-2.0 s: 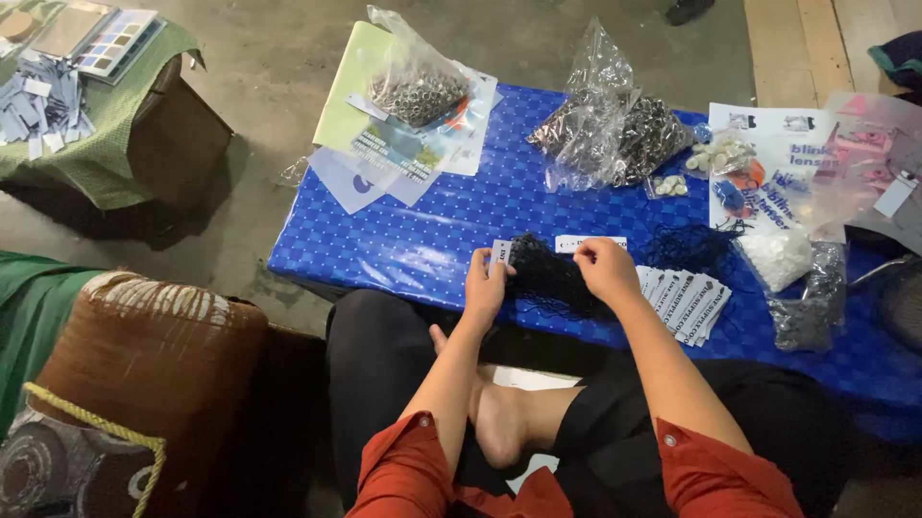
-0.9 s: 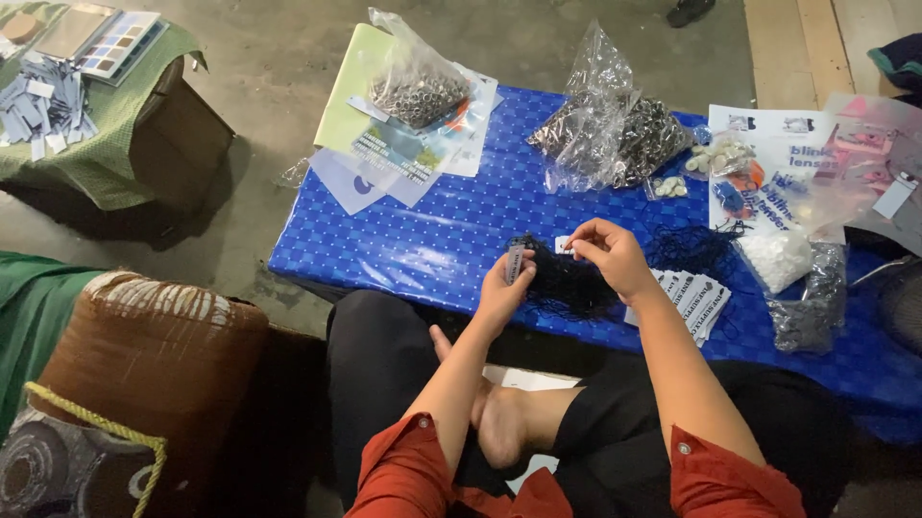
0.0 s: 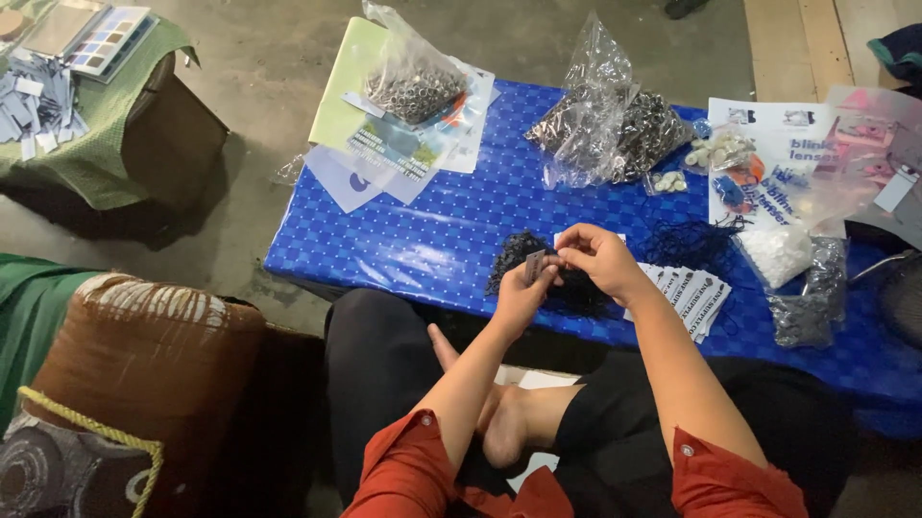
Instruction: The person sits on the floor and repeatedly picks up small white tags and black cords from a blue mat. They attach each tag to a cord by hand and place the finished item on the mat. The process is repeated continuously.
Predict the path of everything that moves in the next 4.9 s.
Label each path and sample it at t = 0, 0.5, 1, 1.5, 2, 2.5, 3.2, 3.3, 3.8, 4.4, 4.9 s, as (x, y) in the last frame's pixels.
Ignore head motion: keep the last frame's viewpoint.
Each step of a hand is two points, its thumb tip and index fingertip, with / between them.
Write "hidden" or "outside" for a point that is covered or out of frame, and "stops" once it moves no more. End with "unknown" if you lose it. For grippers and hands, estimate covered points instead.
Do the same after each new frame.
white printed tag: (533, 269) (533, 270) (555, 278) (568, 277) (569, 277) (571, 279) (551, 277) (549, 277) (580, 279) (648, 286) (637, 275)
thin black cord: (555, 258) (582, 264) (593, 262) (583, 260) (582, 257) (583, 257) (607, 250) (613, 248) (655, 247) (701, 245) (682, 240)
left hand: (553, 266)/(560, 260) (554, 270)/(563, 266) (555, 282)/(552, 269) (573, 282)/(575, 271) (575, 281)/(577, 271) (574, 284)/(570, 276) (554, 274)/(556, 263) (553, 274)/(554, 263) (571, 295)/(559, 270) (634, 313)/(649, 297) (619, 296)/(632, 280)
right hand: (560, 252)/(554, 244) (609, 266)/(598, 259) (623, 255)/(628, 243) (582, 257)/(587, 244) (581, 263)/(581, 242) (580, 266)/(585, 244) (661, 235)/(668, 224) (678, 231)/(687, 221) (724, 222)/(734, 218) (746, 223)/(755, 222) (712, 219)/(719, 215)

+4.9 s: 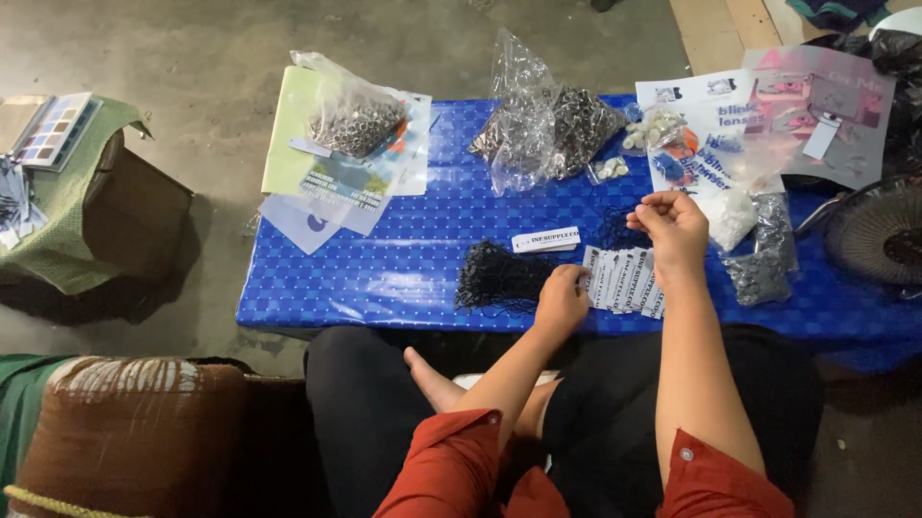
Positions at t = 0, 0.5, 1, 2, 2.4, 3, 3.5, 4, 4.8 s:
white printed tag: (546, 239) (546, 239) (546, 239) (545, 237) (484, 275) (465, 286) (466, 282) (477, 285) (480, 289)
thin black cord: hidden hidden hidden hidden hidden hidden (510, 259) (498, 269) (529, 245)
left hand: (578, 292)/(587, 274) (584, 292)/(593, 273) (581, 295)/(585, 269) (479, 289)/(485, 275) (483, 275)/(479, 264) (470, 279)/(472, 270) (478, 283)/(486, 270) (502, 280)/(499, 275) (493, 284)/(498, 277)
right hand: (639, 206)/(644, 201) (638, 204)/(644, 201) (652, 195)/(662, 183) (574, 246)/(569, 225) (507, 280)/(502, 262) (524, 268)/(515, 268) (523, 258)/(514, 257) (509, 273)/(487, 260) (576, 211)/(563, 210)

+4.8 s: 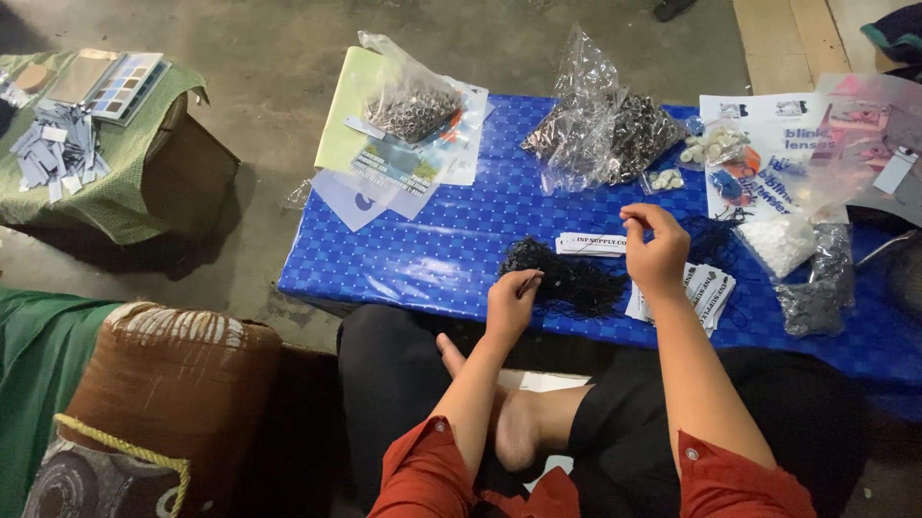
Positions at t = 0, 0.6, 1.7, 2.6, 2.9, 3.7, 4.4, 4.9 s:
white printed tag: (527, 283) (523, 274) (530, 275) (533, 282) (531, 280) (533, 283) (583, 289) (598, 299)
thin black cord: (579, 246) (550, 261) (550, 262) (544, 269) (543, 268) (585, 254) (637, 234) (659, 247)
left hand: (536, 280)/(542, 275) (542, 277)/(538, 265) (532, 278)/(533, 270) (540, 280)/(544, 279) (538, 279)/(543, 276) (536, 286)/(539, 276) (575, 303)/(579, 298) (583, 311)/(591, 307)
right hand: (634, 216)/(622, 214) (576, 270)/(561, 256) (559, 264)/(559, 266) (552, 273)/(547, 269) (548, 270)/(545, 265) (643, 213)/(647, 211) (693, 196)/(702, 178) (704, 197)/(709, 195)

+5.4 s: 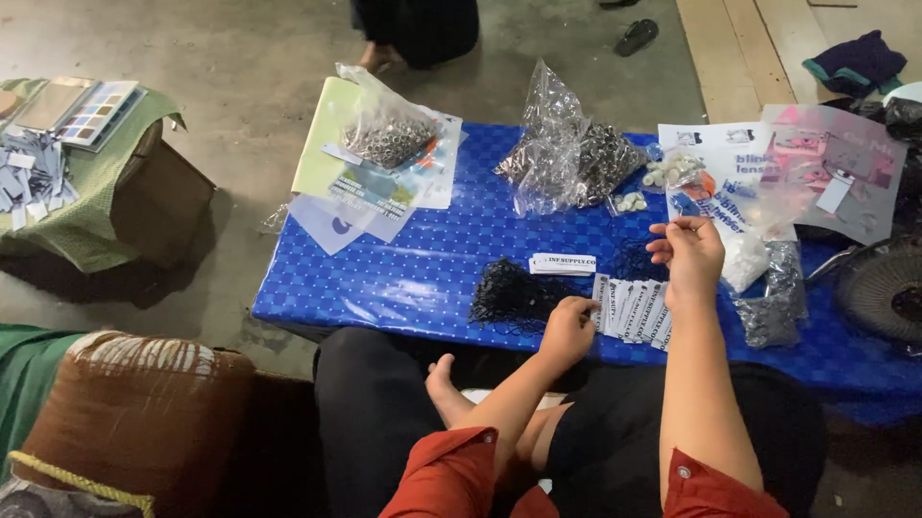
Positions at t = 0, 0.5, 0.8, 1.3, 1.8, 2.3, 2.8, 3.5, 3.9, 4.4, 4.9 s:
white printed tag: (565, 262) (565, 262) (565, 262) (565, 262) (566, 260) (480, 302) (469, 307) (497, 314) (472, 305) (503, 313) (478, 295)
thin black cord: hidden hidden hidden hidden hidden hidden hidden (516, 299) (512, 318) (522, 296) (536, 270)
left hand: (586, 321)/(597, 305) (596, 325)/(600, 298) (595, 324)/(601, 300) (596, 322)/(603, 298) (534, 323)/(542, 303) (488, 300)/(489, 283) (477, 305)/(488, 302) (527, 319)/(521, 311) (500, 308)/(492, 279) (524, 314)/(526, 311) (497, 287)/(498, 287)
right hand: (672, 226)/(675, 223) (676, 227)/(677, 223) (673, 231)/(676, 228) (635, 256)/(633, 246) (597, 269)/(600, 255) (506, 315)/(505, 297) (532, 302)/(531, 302) (520, 298)/(511, 288) (519, 322)/(511, 317) (529, 290)/(521, 281) (598, 237)/(598, 236)

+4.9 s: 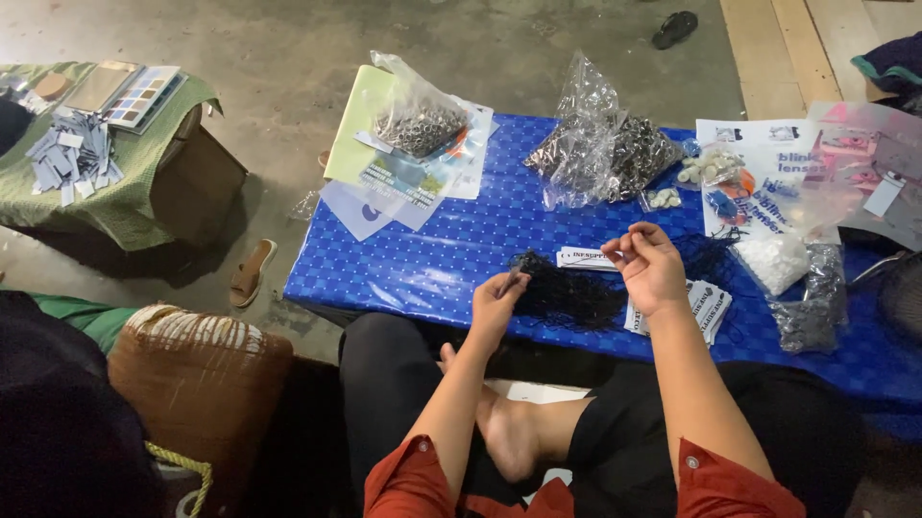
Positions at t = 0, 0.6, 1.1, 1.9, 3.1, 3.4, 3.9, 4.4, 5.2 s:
white printed tag: (509, 283) (538, 269) (530, 282) (531, 283) (543, 290) (538, 285) (533, 285) (532, 286) (643, 290)
thin black cord: (566, 262) (558, 272) (555, 274) (552, 277) (554, 276) (564, 267) (570, 264) (589, 256) (674, 249)
left hand: (525, 278)/(526, 278) (559, 269)/(555, 279) (553, 282)/(545, 289) (547, 283)/(542, 291) (552, 291)/(555, 286) (544, 288)/(545, 284) (537, 288)/(539, 283) (534, 292)/(538, 286) (639, 308)/(628, 288)
right hand: (632, 231)/(632, 229) (558, 282)/(558, 280) (566, 291)/(568, 291) (557, 284)/(555, 283) (557, 280)/(554, 273) (573, 265)/(571, 262) (591, 252)/(590, 250) (651, 225)/(653, 224) (715, 219)/(715, 217)

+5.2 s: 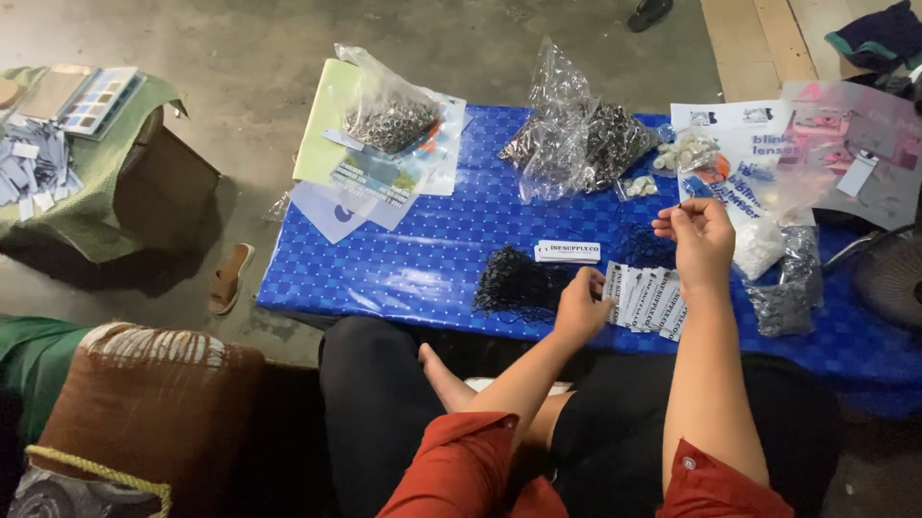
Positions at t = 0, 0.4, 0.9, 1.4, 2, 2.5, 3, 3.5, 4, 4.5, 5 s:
white printed tag: (568, 250) (568, 250) (568, 250) (568, 250) (568, 250) (568, 250) (535, 249) (468, 279) (473, 280) (491, 306) (501, 303)
thin black cord: hidden hidden hidden hidden hidden hidden hidden hidden hidden (544, 269) (519, 283)
left hand: (611, 301)/(600, 282) (613, 305)/(604, 287) (613, 306)/(610, 293) (606, 310)/(612, 298) (494, 301)/(495, 285) (495, 300)/(494, 282) (494, 299)/(493, 281) (444, 287)/(449, 290) (447, 285)/(451, 288) (476, 285)/(473, 286) (516, 288)/(507, 273)
right hand: (680, 210)/(680, 209) (679, 214)/(679, 212) (671, 217)/(672, 215) (681, 225)/(681, 216) (607, 246)/(608, 229) (580, 260)/(579, 242) (553, 260)/(552, 240) (555, 263)/(553, 257) (543, 286)/(542, 286) (559, 265)/(557, 252) (528, 288)/(519, 282)

